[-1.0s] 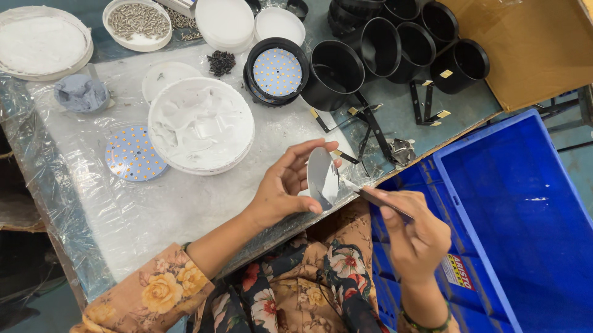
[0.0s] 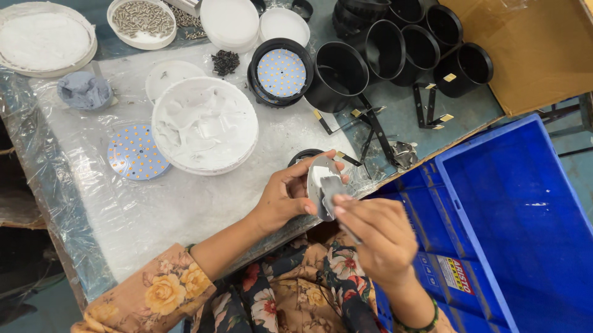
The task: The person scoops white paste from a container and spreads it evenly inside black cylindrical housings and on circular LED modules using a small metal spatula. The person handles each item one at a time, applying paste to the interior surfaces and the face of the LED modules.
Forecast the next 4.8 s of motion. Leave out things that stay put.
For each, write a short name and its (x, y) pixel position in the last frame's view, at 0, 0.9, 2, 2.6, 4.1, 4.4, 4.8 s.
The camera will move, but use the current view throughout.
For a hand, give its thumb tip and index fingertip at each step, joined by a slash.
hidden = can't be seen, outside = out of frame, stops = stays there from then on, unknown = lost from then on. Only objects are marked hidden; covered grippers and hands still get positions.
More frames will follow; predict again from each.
round metal LED module disc: (323, 188) (331, 196) (332, 197) (325, 198) (321, 195) stops
small metal spatula: (342, 213) (358, 203) (364, 206) (338, 222) (349, 203) (340, 222) (357, 224)
left hand: (314, 212)/(333, 152) (325, 231)/(339, 159) (331, 236)/(338, 162) (325, 230)/(331, 164) (308, 221)/(329, 162) (309, 219)/(330, 162) (306, 217)/(326, 153)
right hand: (347, 216)/(342, 206) (361, 209)/(360, 201) (359, 201)/(363, 190) (337, 217)/(337, 210) (351, 205)/(353, 200) (345, 221)/(346, 218) (359, 222)/(361, 220)

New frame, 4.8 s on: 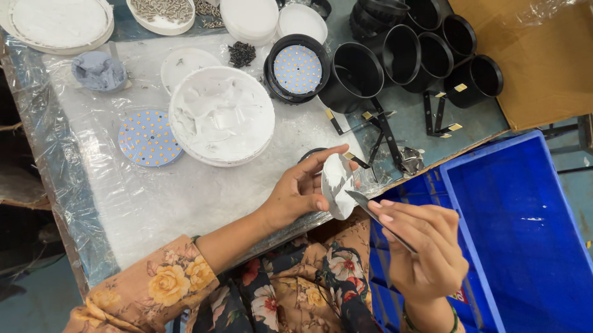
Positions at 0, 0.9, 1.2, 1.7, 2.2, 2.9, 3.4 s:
small metal spatula: (380, 219) (359, 218) (352, 221) (390, 218) (372, 213) (371, 224) (377, 204)
left hand: (326, 209)/(345, 147) (327, 187)/(340, 142) (325, 179)/(332, 137) (329, 187)/(344, 141) (333, 196)/(352, 148) stops
right hand: (381, 217)/(385, 216) (360, 222)/(363, 215) (352, 229)/(353, 220) (392, 220)/(396, 216) (373, 216)/(376, 211) (376, 226)/(380, 221) (381, 204)/(382, 200)

